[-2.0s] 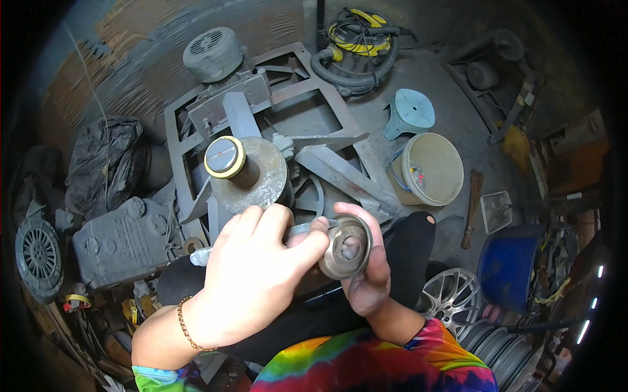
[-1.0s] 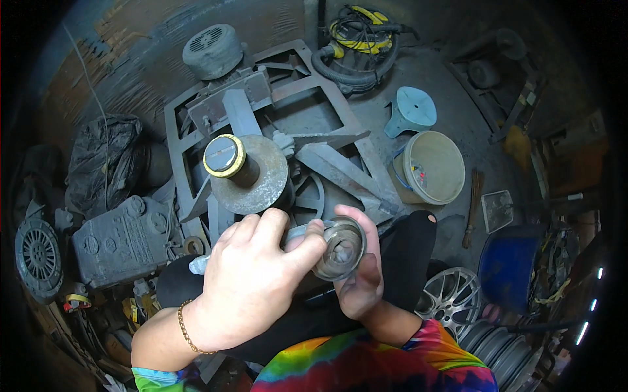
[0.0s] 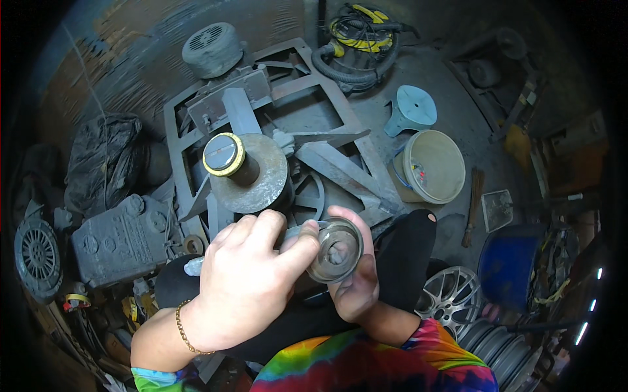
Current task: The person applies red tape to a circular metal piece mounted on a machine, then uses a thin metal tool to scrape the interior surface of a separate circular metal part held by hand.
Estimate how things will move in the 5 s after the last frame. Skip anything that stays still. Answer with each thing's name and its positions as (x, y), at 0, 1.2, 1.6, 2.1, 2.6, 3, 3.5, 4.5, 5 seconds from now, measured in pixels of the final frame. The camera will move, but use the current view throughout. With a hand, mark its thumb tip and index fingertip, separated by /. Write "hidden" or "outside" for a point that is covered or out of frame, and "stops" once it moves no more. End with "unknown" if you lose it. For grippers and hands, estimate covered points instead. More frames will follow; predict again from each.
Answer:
round metal cup with center hole: (335, 250) (337, 252) (336, 260) (332, 263) (329, 250) (321, 249) (312, 248) (307, 255) (311, 256)
thin metal scraper blade: (291, 232) (289, 234) (292, 237) (294, 239) (306, 232) hidden hidden (262, 204) (262, 212)
left hand: (280, 252)/(309, 230) (281, 256)/(308, 232) (283, 259)/(308, 235) (280, 265)/(308, 240) (274, 250)/(296, 227) (301, 240)/(286, 208) (310, 227)/(295, 209) (304, 232)/(301, 223) (300, 234)/(302, 231)
right hand: (371, 263)/(330, 209) (386, 255)/(327, 210) (373, 254)/(316, 216) (376, 237)/(298, 231) (355, 225)/(291, 221) (354, 216)/(297, 205) (350, 212)/(296, 195) (345, 213)/(287, 193) (344, 215)/(289, 195)

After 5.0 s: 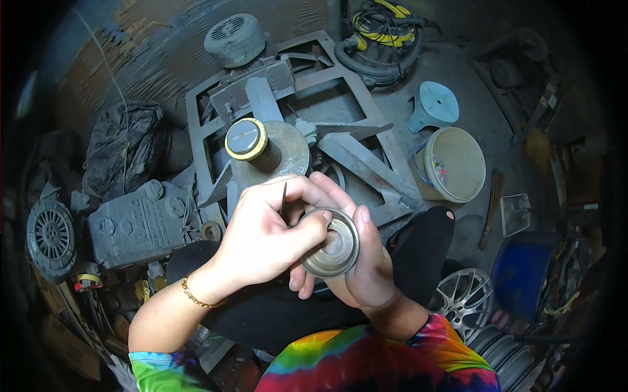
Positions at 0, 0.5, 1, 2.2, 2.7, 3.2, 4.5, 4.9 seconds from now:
round metal cup with center hole: (330, 243) (328, 241) (341, 228) (322, 221) (327, 232) (327, 226) (318, 219) (323, 217)
thin metal scraper blade: (284, 196) hidden hidden (290, 203) (309, 240) (319, 253) (302, 233) (315, 241)
left hand: (321, 220)/(323, 217) (313, 223)/(327, 215) (305, 202)/(307, 198) (301, 204)/(295, 196) (311, 231)/(304, 217) (315, 240)/(308, 222) (300, 225)/(290, 210) (310, 228)/(298, 217)
right hand: (365, 203)/(311, 181) (364, 204)/(316, 177) (385, 195)/(327, 176) (342, 196)/(321, 189) (322, 207)/(316, 199) (327, 213)/(316, 207) (351, 203)/(340, 183) (323, 204)/(318, 186)

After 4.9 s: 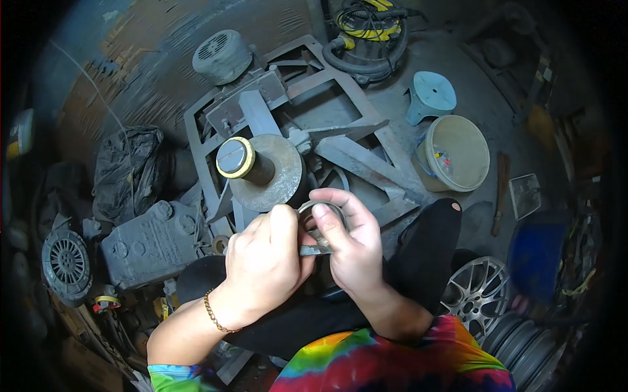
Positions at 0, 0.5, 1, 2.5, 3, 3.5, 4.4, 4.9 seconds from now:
round metal cup with center hole: (316, 225) (317, 227) (298, 211) (320, 240) (323, 239) (312, 238) (309, 231) (307, 235)
thin metal scraper blade: (310, 250) (314, 254) (269, 216) hidden hidden hidden (272, 196) (270, 205)
left hand: (305, 237)/(290, 228) (306, 244)/(294, 226) (279, 209)/(266, 190) (324, 226)/(297, 218) (327, 223)/(301, 214) (311, 220)/(293, 215) (314, 211)/(306, 207) (300, 214)/(299, 207)
right hand: (315, 212)/(310, 195) (322, 209)/(309, 202) (327, 216)/(312, 180) (368, 197)/(321, 213) (371, 194)/(327, 207) (363, 200)/(317, 209) (357, 191)/(316, 200) (352, 206)/(316, 208)

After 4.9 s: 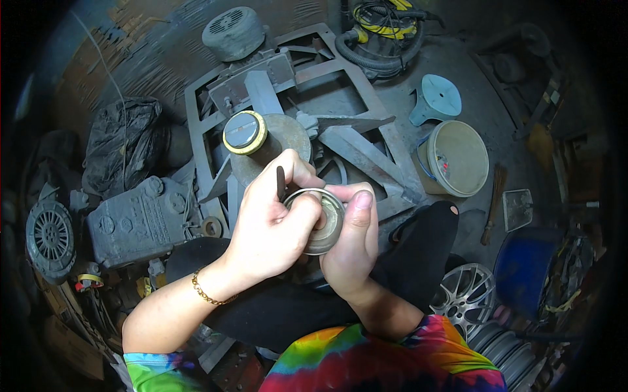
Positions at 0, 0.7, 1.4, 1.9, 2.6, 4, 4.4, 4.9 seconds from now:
round metal cup with center hole: (317, 221) (320, 213) (320, 220) (321, 223) (324, 226) (328, 198) (316, 197) (311, 211)
thin metal scraper blade: (281, 186) (279, 176) (276, 181) hidden hidden (245, 168) (281, 165) (276, 167)
left hand: (312, 198)/(311, 191) (328, 192)/(323, 182) (323, 201)/(316, 189) (320, 202)/(310, 193) (320, 205)/(309, 195) (273, 170)/(285, 149) (333, 180)/(327, 178) (314, 191)/(312, 191)
right hand: (368, 195)/(328, 194) (373, 181)/(333, 182) (374, 190)/(332, 192) (371, 188)/(331, 192) (371, 187)/(332, 196) (375, 180)/(333, 164) (362, 193)/(329, 162) (347, 217)/(326, 173)

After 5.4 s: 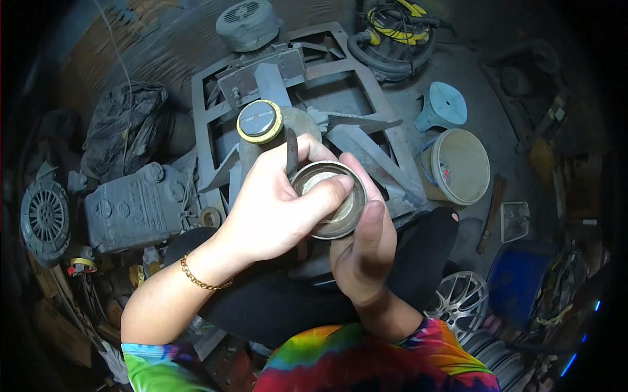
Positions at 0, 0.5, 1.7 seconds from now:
right hand: (385, 204)/(344, 159) (373, 205)/(346, 163) (366, 213)/(349, 167)

